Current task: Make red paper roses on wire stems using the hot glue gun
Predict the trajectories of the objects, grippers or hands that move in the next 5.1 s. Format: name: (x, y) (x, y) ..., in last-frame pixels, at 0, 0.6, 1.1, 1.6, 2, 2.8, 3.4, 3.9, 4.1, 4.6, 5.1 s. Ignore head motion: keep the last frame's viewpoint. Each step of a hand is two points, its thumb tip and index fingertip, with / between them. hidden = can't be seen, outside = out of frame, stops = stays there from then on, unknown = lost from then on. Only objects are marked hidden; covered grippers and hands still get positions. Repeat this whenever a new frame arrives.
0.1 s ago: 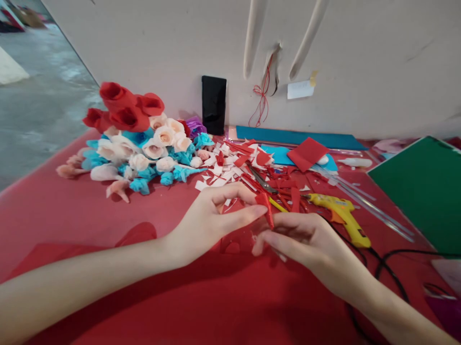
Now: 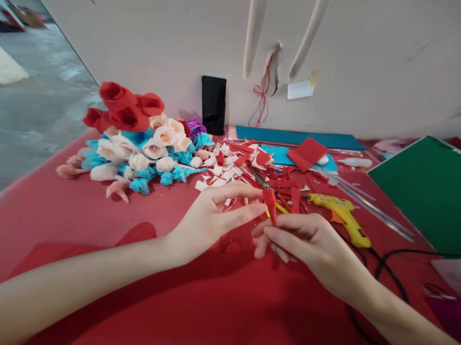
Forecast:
red paper rose on wire stem: (270, 203) (297, 189) (304, 183) (288, 197) (281, 202) (287, 200) (287, 200) (283, 193) (283, 193) (275, 204) (267, 216)
left hand: (264, 203)/(268, 201) (262, 212)/(268, 211) (259, 205)/(265, 210) (263, 227)/(275, 228) (262, 227)/(260, 227) (263, 224)/(268, 224) (248, 193)/(244, 201) (239, 188)/(241, 193) (237, 182)/(245, 180) (252, 190)/(256, 195) (272, 239)/(277, 238)
right hand: (263, 227)/(260, 255) (280, 217)/(280, 248) (289, 205)/(277, 218) (269, 229)/(276, 247) (264, 232)/(270, 246) (267, 232)/(274, 243) (265, 226)/(270, 244) (266, 217)/(271, 236) (266, 216)/(268, 238) (265, 228)/(255, 246) (258, 245)/(263, 277)

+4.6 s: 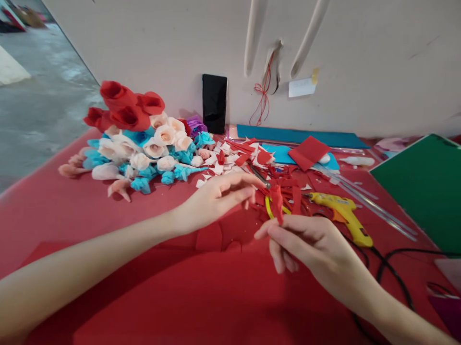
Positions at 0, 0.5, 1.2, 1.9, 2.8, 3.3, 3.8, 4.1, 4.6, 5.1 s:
red paper rose on wire stem: (277, 203) (268, 215) (269, 226) (268, 222) (305, 205) (335, 213) (381, 225) (267, 204) (251, 231) (317, 229)
red paper petal: (236, 230) (236, 230) (236, 230) (236, 230) (236, 230) (236, 230) (236, 230) (236, 230) (229, 229) (283, 220)
left hand: (253, 189)/(257, 194) (273, 238)/(279, 237) (276, 245)/(286, 238) (274, 238)/(285, 230) (238, 227)/(251, 228) (233, 251)/(242, 255) (233, 253)/(243, 257) (233, 244)/(235, 246) (243, 227)/(249, 216) (287, 226)/(325, 230)
right hand: (266, 227)/(256, 245) (259, 244)/(264, 276) (270, 246)/(275, 271) (271, 238)/(270, 259) (309, 219)/(301, 231) unknown

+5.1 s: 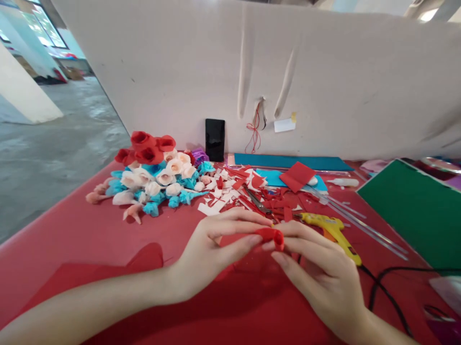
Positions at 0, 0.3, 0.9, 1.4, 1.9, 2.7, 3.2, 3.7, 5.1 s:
red paper rose on wire stem: (278, 239) (266, 246) (268, 245) (267, 242) (266, 238) (271, 240) (273, 246) (270, 247) (272, 285)
red paper petal: (262, 235) (262, 231) (268, 239) (269, 239) (268, 237) (275, 240) (277, 246) (276, 248) hidden
left hand: (259, 237)/(278, 237) (256, 231)/(267, 237) (260, 247)/(277, 250) (263, 251)/(273, 250) (262, 244)/(268, 247) (265, 250)/(277, 250) (265, 254)/(273, 261) (267, 260)/(272, 263) (269, 283)/(268, 295)
right hand: (275, 248)/(268, 254) (264, 256)/(259, 276) (264, 254)/(265, 280) (261, 255)/(260, 267) (264, 255)/(264, 268) (267, 258)/(272, 290) (264, 261)/(268, 285) (271, 260)/(281, 288) (281, 299)/(285, 309)

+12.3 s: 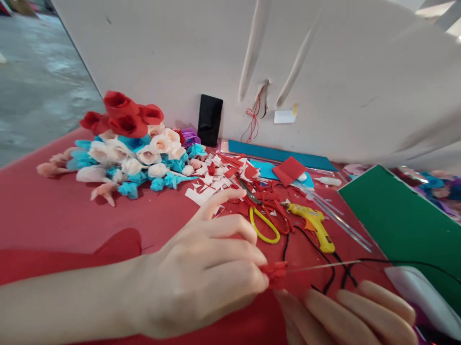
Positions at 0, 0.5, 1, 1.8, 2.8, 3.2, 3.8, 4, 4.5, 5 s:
red paper rose on wire stem: (274, 274) (276, 277) (280, 276) (267, 271) (271, 251) (272, 250) (271, 249) (272, 249) (267, 260) (263, 255)
left hand: (257, 275)/(261, 287) (257, 273)/(265, 296) (255, 270)/(248, 299) (256, 260)/(279, 263) (270, 261)/(276, 264) (272, 260)/(275, 268) (274, 259)/(272, 272) (276, 268)/(277, 270) (276, 280)/(288, 271) (275, 271)/(282, 261)

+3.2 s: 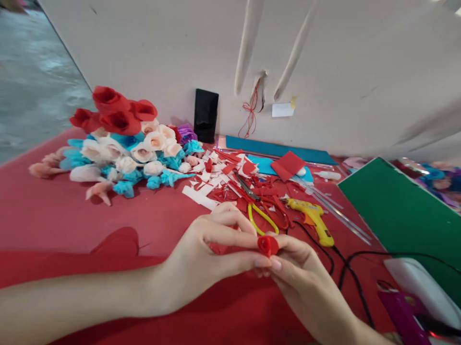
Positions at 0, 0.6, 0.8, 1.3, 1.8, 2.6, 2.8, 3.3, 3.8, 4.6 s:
red paper rose on wire stem: (268, 246) (268, 245) (269, 245) (263, 256) (259, 251) (260, 254) (260, 253) (260, 259) (258, 260) (256, 256)
left hand: (268, 256)/(271, 264) (271, 255)/(269, 268) (273, 265)/(273, 266) (272, 277)/(284, 267) (271, 267)/(278, 258) (270, 274)/(277, 261) (268, 275)/(277, 262) (269, 279)/(277, 265) (269, 284)/(276, 265) (270, 279)/(277, 257)
right hand: (266, 260)/(266, 253) (265, 259)/(268, 249) (269, 260)/(271, 254) (268, 267)/(267, 270) (264, 265)/(263, 263) (268, 265)/(266, 271) (265, 266)/(265, 273) (264, 268)/(262, 276) (263, 291)/(263, 275) (286, 266)/(277, 271)

